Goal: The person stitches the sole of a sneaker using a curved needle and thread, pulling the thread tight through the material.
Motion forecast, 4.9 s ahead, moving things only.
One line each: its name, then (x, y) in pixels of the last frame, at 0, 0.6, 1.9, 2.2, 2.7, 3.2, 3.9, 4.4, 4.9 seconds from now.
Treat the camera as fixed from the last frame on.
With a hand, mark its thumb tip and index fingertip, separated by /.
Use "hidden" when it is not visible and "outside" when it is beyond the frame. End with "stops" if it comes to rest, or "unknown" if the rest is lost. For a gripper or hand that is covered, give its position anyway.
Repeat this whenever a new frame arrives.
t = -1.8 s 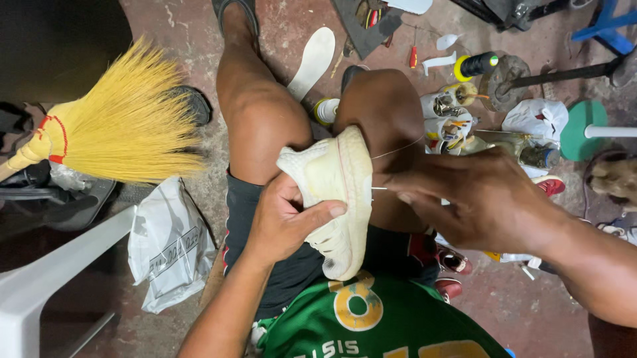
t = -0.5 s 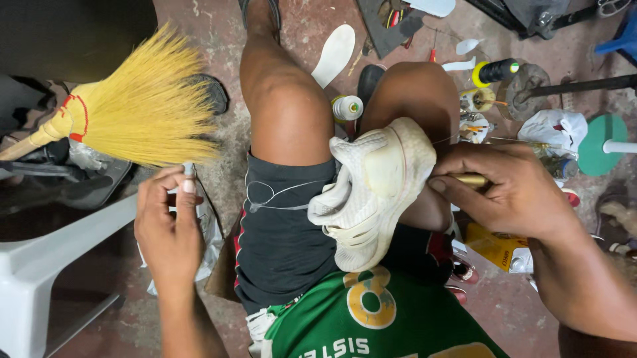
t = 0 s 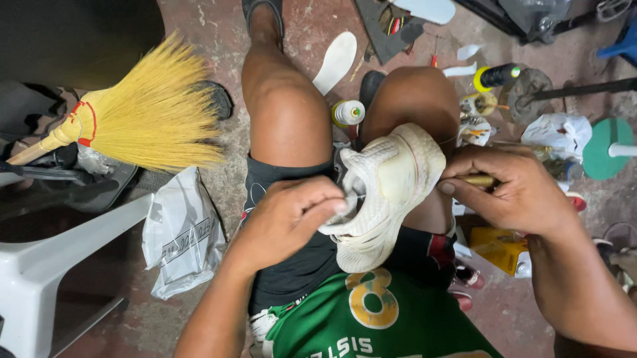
white sneaker: (383, 197) (375, 198) (357, 196) (365, 198) (363, 197) (362, 197) (391, 194) stops
brass-handled stitching awl: (470, 181) hidden hidden hidden hidden (427, 160) (476, 198) (424, 227) (458, 197)
white stitching thread: (257, 194) (445, 145) (438, 150) (440, 152) (431, 154) (422, 156) (423, 189) (454, 179) (461, 194)
left hand: (339, 206)/(339, 206) (343, 192)/(354, 183) (345, 189)/(355, 179) (341, 199)/(351, 192) (340, 201)/(353, 199) (338, 193)/(330, 204) (314, 202)/(313, 192) (420, 205)/(424, 198) (388, 206)/(405, 160)
right hand: (449, 186)/(448, 176) (438, 193)/(427, 180) (409, 199)/(414, 189) (436, 201)/(434, 183) (401, 196)/(429, 174) (405, 188)/(455, 165) (437, 203)/(476, 195) (416, 264)/(423, 217) (441, 211)/(442, 213)

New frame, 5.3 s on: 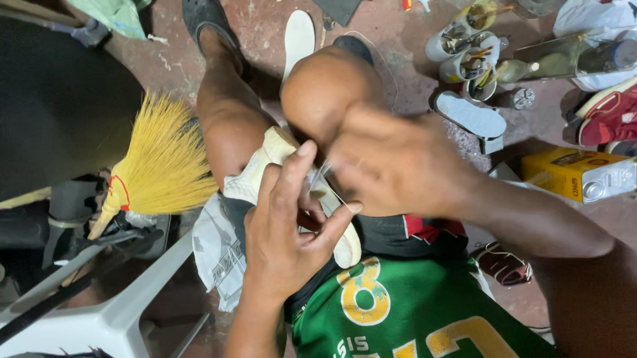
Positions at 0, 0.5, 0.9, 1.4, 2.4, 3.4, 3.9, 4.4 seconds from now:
white sneaker: (289, 189) (289, 189) (289, 189) (298, 197) (297, 199) (298, 202) (297, 202) (300, 212)
brass-handled stitching awl: (377, 159) (380, 151) (383, 145) (347, 155) (377, 154) (336, 93) (333, 104) (424, 116)
white stitching thread: (320, 174) (344, 120) (346, 154) (332, 155) (326, 151) (321, 168) (317, 164) (355, 144)
left hand: (353, 207)/(304, 146) (344, 202)/(277, 138) (217, 220)/(219, 214) (277, 204)/(269, 231) (269, 211)/(261, 226) (276, 212)/(270, 230) (289, 218)/(276, 194) (259, 220)/(272, 179)
right hand: (341, 170)/(344, 162) (467, 82)/(460, 70) (377, 146)/(352, 118) (307, 189)/(305, 129) (365, 194)/(335, 110) (326, 116)/(336, 136) (324, 118)/(331, 140) (429, 133)/(408, 117)

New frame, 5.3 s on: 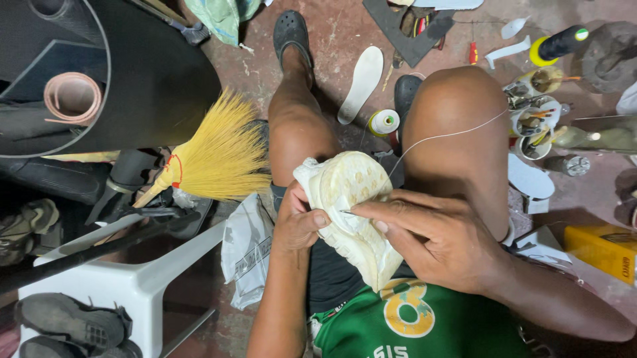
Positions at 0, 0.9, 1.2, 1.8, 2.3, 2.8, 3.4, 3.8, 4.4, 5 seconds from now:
white sneaker: (353, 214) (354, 195) (356, 196) (359, 188) (358, 191) (369, 207) (372, 205) (375, 204) (373, 206) (369, 206)
brass-handled stitching awl: (353, 213) (401, 174) (417, 162) (381, 162) (400, 155) (401, 180) (408, 176) (422, 173) (411, 179) (436, 178)
left hand: (322, 218)/(338, 175) (369, 188)/(365, 166) (373, 188)/(368, 168) (373, 188)/(368, 172) (369, 181)/(362, 161) (369, 188)/(377, 174) (375, 187)/(382, 174) (379, 186)/(385, 176) (382, 192)/(386, 178) (378, 201)/(382, 184)
right hand: (384, 222)/(360, 206) (401, 184)/(387, 170) (407, 170)/(393, 159) (391, 165)/(393, 158) (384, 166)/(385, 146) (411, 195)/(402, 172) (403, 196)/(413, 163) (408, 188)/(444, 168) (452, 185)/(421, 172) (437, 191)/(421, 160)

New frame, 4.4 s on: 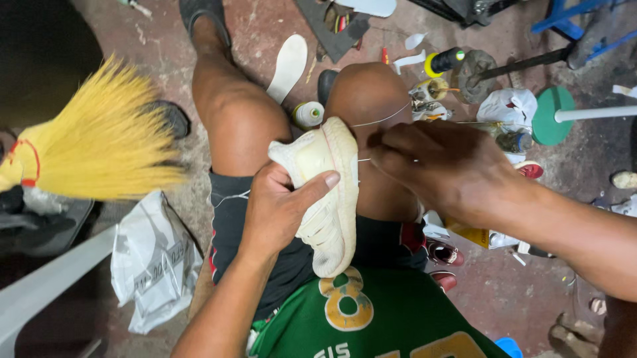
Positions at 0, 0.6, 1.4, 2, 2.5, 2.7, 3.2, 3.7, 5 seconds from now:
white sneaker: (324, 194) (322, 194) (315, 198) (331, 194) (341, 194) (344, 201) (351, 213) (356, 228) (311, 212)
brass-handled stitching awl: (366, 160) (386, 160) (381, 176) (393, 180) (384, 184) (386, 201) (397, 204) (423, 213) hidden
left hand: (334, 178)/(335, 164) (333, 186)/(334, 170) (329, 198)/(319, 181) (344, 201)/(344, 180) (352, 197)/(354, 180) (355, 209)/(355, 188) (365, 219)/(359, 202) (369, 232)/(367, 210) (299, 209)/(300, 184)
right hand: (404, 165)/(378, 152) (389, 173)/(371, 143) (392, 198)/(381, 171) (402, 177)/(390, 184) (407, 213)/(388, 189) (403, 209)/(388, 198) (413, 235)/(406, 196) (403, 203)/(386, 223) (435, 193)/(426, 188)

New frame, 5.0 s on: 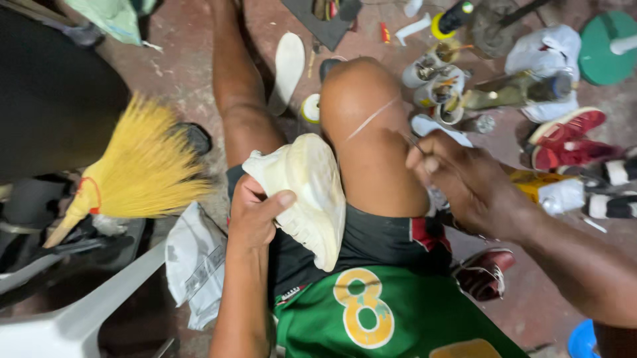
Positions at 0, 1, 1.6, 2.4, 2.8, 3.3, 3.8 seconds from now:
white sneaker: (307, 197) (302, 203) (310, 192) (328, 194) (330, 194) (367, 185) (337, 182)
brass-handled stitching awl: hidden (282, 204) (320, 199) (368, 192) hidden hidden hidden
left hand: (292, 196)/(295, 171) (260, 205)/(277, 164) (322, 195)/(319, 176) (338, 210)/(331, 189) (342, 209)/(336, 192) (376, 182)/(361, 183) (340, 144)/(331, 143)
right hand: (427, 162)/(419, 158) (321, 212)/(291, 195) (360, 200)/(343, 181) (386, 192)/(388, 191) (377, 194)/(381, 191) unknown

